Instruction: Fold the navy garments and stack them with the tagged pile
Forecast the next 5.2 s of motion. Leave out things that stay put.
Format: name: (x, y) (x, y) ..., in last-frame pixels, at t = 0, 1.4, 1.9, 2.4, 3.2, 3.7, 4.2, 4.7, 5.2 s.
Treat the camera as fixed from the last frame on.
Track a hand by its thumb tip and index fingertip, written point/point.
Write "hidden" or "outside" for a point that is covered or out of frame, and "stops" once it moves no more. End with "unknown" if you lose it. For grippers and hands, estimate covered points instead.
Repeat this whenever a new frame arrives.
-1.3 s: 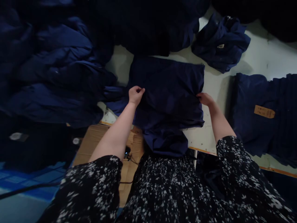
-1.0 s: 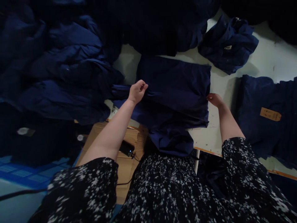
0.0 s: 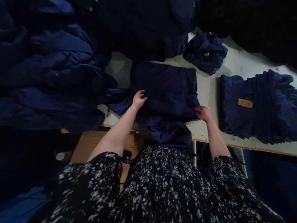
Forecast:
heap of crumpled navy garments: (58, 74) (17, 70) (45, 76) stops
left hand: (147, 98)/(147, 91) (69, 58)/(83, 68) (124, 78)/(125, 79) (123, 109)/(126, 104) (134, 92)/(140, 93) (133, 91)/(135, 92) (145, 107)/(147, 99) (149, 105)/(147, 96) (151, 104)/(148, 94)
right hand: (198, 113)/(193, 110) (173, 108)/(171, 108) (190, 104)/(190, 106) (181, 89)/(185, 91) (185, 103)/(188, 104) (187, 97)/(189, 101) (176, 108)/(175, 100) (179, 108)/(178, 101) (181, 110)/(180, 103)

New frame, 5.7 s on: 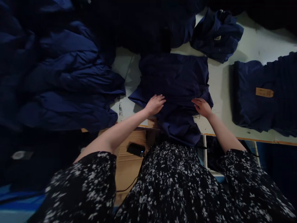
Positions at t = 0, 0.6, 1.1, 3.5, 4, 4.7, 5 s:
navy hooded jacket: (174, 91) (174, 88) (173, 84) (171, 101) (174, 97) (176, 87) (176, 87)
left hand: (163, 105)/(167, 102) (177, 117)/(177, 118) (166, 94)/(161, 91) unknown
right hand: (195, 105)/(190, 100) (198, 113)/(195, 113) (193, 104)/(191, 102) (209, 73)/(210, 74) (208, 63)/(208, 66) (179, 90)/(179, 89) (185, 88)/(182, 86)

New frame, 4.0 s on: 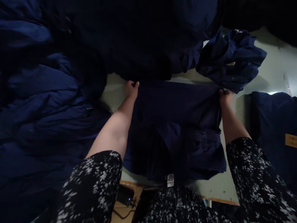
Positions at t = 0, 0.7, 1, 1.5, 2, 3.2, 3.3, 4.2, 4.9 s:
navy hooded jacket: (175, 130) (178, 127) (177, 132) (179, 135) (176, 127) (176, 131) (176, 130) (176, 127) (176, 125)
left hand: (139, 82)/(137, 83) (159, 129)/(163, 122) (162, 128)/(167, 122) (176, 131)/(181, 120) (166, 129)/(165, 125) (157, 138)/(160, 134) (158, 142)/(160, 140) (168, 129)/(166, 129) (173, 140)/(178, 130)
right hand: (220, 90)/(219, 93) (181, 134)/(180, 130) (188, 132)/(184, 127) (194, 132)/(195, 127) (195, 140)/(196, 140) (204, 142)/(204, 137) (203, 145)/(205, 140) (194, 133)/(194, 134) (184, 145)/(186, 133)

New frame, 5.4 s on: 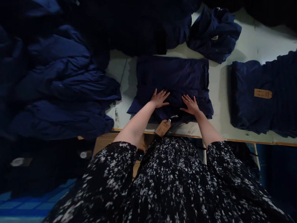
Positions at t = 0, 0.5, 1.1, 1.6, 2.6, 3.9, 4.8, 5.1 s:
left hand: (168, 102)/(169, 93) (165, 113)/(168, 107) (165, 123)/(170, 115) (165, 119)/(171, 117) (173, 116)/(174, 116) (165, 124)/(166, 123) (156, 114)/(159, 113) (169, 107)/(173, 99)
right hand: (181, 107)/(181, 97) (183, 121)/(179, 117) (183, 120)/(179, 119) (180, 124)/(178, 124) (176, 118)/(177, 116) (193, 111)/(192, 113) (198, 116)/(194, 111) (183, 106)/(182, 98)

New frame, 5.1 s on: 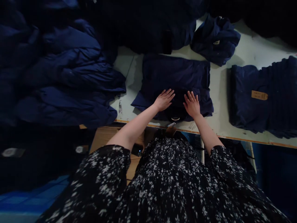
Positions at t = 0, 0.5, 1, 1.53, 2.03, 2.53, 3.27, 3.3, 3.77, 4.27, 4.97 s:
navy hooded jacket: (175, 87) (174, 89) (176, 96) (176, 95) (174, 96) (175, 101) (173, 104) (173, 104) (173, 101) (174, 98) (175, 97)
left hand: (171, 103)/(175, 95) (173, 93)/(175, 86) (166, 73)/(166, 66) (171, 65)/(175, 60) (155, 73)/(157, 76) (150, 113)/(158, 113) (140, 78)/(139, 83) (141, 77)/(140, 83) unknown
right hand: (185, 103)/(183, 95) (183, 93)/(181, 87) (185, 69)/(183, 64) (180, 67)/(180, 66) (200, 85)/(198, 86) (202, 118)/(193, 115) unknown

